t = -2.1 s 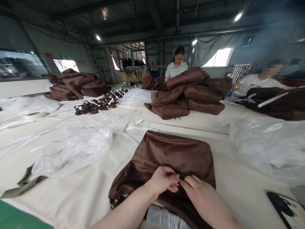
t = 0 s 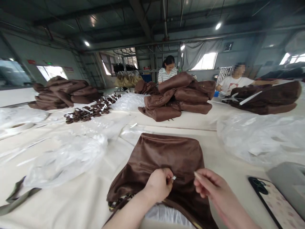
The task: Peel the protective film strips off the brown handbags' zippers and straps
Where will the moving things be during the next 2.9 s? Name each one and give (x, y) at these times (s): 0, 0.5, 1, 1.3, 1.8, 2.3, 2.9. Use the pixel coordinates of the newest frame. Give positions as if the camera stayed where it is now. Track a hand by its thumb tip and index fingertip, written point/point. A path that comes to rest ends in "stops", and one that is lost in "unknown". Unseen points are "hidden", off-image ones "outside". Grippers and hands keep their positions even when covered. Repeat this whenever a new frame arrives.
small piece of clear tape: (196, 174) (175, 176) (175, 177) (174, 180) hidden hidden hidden
right hand: (199, 177)/(199, 184) (175, 174)/(178, 182) (174, 177)/(176, 182) (174, 181)/(175, 186) (176, 179)/(177, 190) (177, 177)/(176, 192) (178, 183)/(179, 193)

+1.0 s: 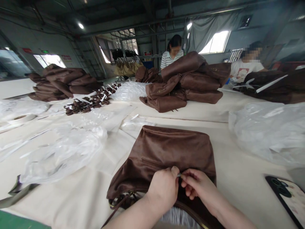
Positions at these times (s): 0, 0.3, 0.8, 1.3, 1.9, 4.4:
brown leather handbag: (167, 165) (167, 167) (169, 166) (170, 164) (170, 163) (179, 172)
small white zipper-pull film: (180, 176) (180, 177) (184, 174) (182, 174) (181, 173) (187, 181)
left hand: (175, 178)/(178, 177) (176, 178)/(181, 181) (182, 177)/(185, 181) (177, 176)/(178, 180) (176, 173)/(182, 174) (184, 175)/(183, 176)
right hand: (180, 175)/(182, 180) (180, 180)/(180, 184) (182, 177)/(183, 189) (183, 175)/(182, 190) (184, 181)/(184, 191) (199, 173)/(199, 179)

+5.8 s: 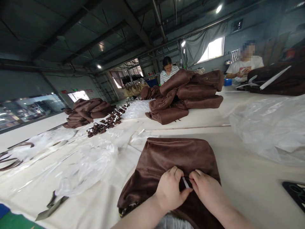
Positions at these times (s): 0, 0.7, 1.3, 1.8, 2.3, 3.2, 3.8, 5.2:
brown leather handbag: (173, 173) (173, 172) (174, 172) (173, 173) (173, 173) (169, 170) (169, 171) (179, 172)
small white zipper-pull film: (186, 183) (191, 181) (192, 180) (186, 174) (193, 183) hidden hidden (197, 170)
left hand: (187, 188)/(184, 180) (188, 183)/(190, 179) (190, 181)/(192, 182) (185, 176)/(187, 179) (191, 184)/(189, 184) (184, 173)/(185, 167) (159, 154)/(159, 157) (126, 181)/(127, 185)
right hand: (194, 178)/(192, 182) (197, 180)/(191, 180) (201, 180)/(196, 182) (199, 180)/(196, 182) (200, 181)/(195, 183) (198, 183)/(194, 177) (184, 177)/(181, 180) unknown

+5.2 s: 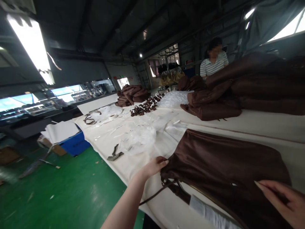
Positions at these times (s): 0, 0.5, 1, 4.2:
brown leather handbag: (229, 175) (252, 172) (264, 157) (293, 174)
left hand: (169, 160)/(168, 163) (199, 156)/(198, 157) (217, 154)/(214, 154) outside/(237, 209)

